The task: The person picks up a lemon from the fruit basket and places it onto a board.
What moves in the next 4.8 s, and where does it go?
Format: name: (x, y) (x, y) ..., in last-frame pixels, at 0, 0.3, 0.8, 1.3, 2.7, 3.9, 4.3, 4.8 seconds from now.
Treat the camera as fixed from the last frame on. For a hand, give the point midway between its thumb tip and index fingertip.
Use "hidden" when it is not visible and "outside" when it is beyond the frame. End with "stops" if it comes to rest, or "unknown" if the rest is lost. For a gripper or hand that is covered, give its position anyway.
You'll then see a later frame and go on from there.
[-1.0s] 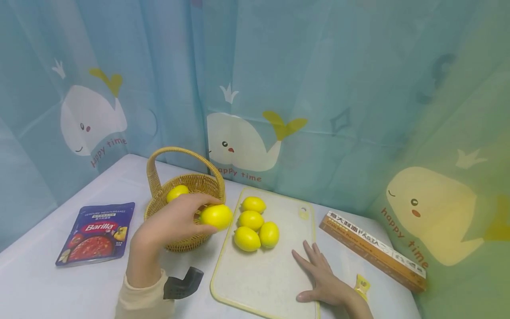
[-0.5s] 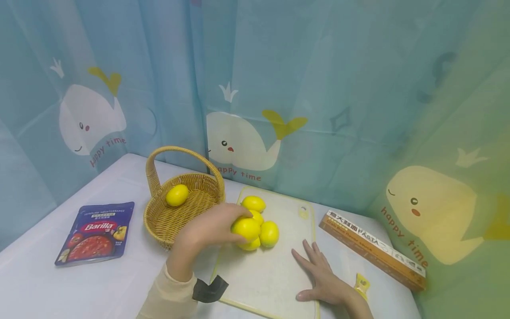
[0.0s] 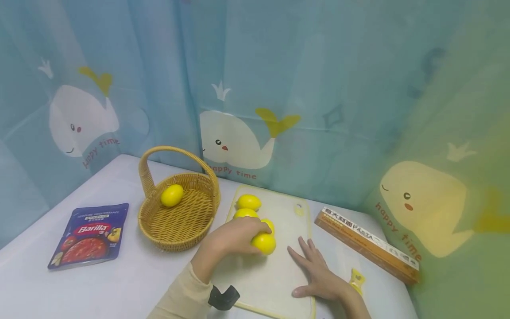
left hand: (275, 243) (275, 244) (277, 248) (277, 248) (278, 249) (276, 247) (278, 225) (285, 226)

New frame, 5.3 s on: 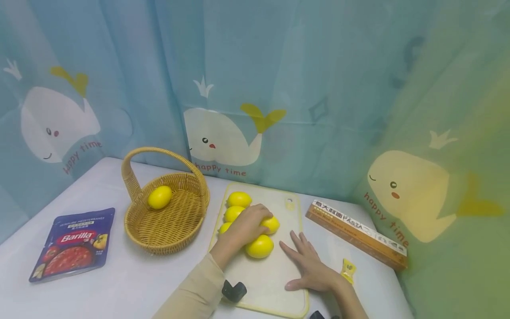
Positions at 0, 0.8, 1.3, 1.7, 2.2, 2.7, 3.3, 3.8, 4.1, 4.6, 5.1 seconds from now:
yellow lemon: (159, 197) (159, 197) (159, 197) (159, 197) (159, 197) (159, 197) (159, 197) (161, 196) (164, 195) (175, 202) (180, 203)
left hand: (280, 222) (279, 222) (278, 222) (279, 221) (276, 210) (232, 196) (177, 185) (174, 190) (175, 192) (186, 198) (192, 200)

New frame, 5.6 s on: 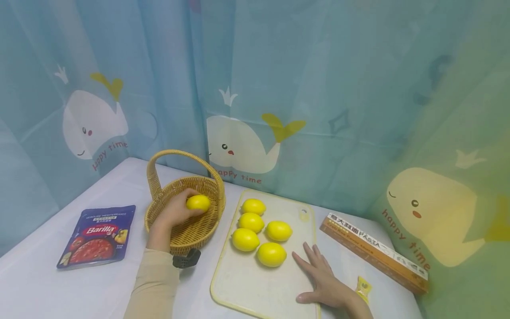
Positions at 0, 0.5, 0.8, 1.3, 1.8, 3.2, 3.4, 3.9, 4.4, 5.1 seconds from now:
yellow lemon: (198, 203) (199, 202) (199, 197) (195, 191) (190, 186) (257, 206) (268, 207) (284, 206) (282, 208) (278, 211)
left hand: (210, 202) (214, 200) (211, 194) (208, 185) (203, 183) (271, 207) (282, 207) (299, 206) (296, 207) (292, 210)

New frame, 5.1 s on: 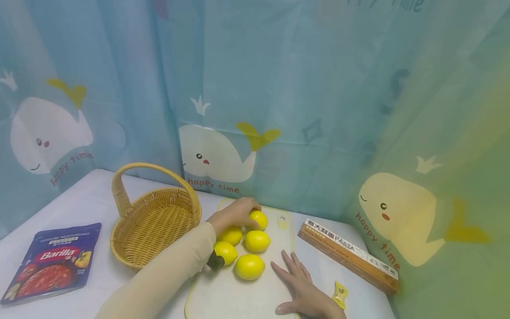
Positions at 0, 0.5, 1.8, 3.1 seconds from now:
left hand: (270, 218) (266, 220) (266, 223) (260, 215)
right hand: (282, 285) (282, 285) (283, 283) (284, 275)

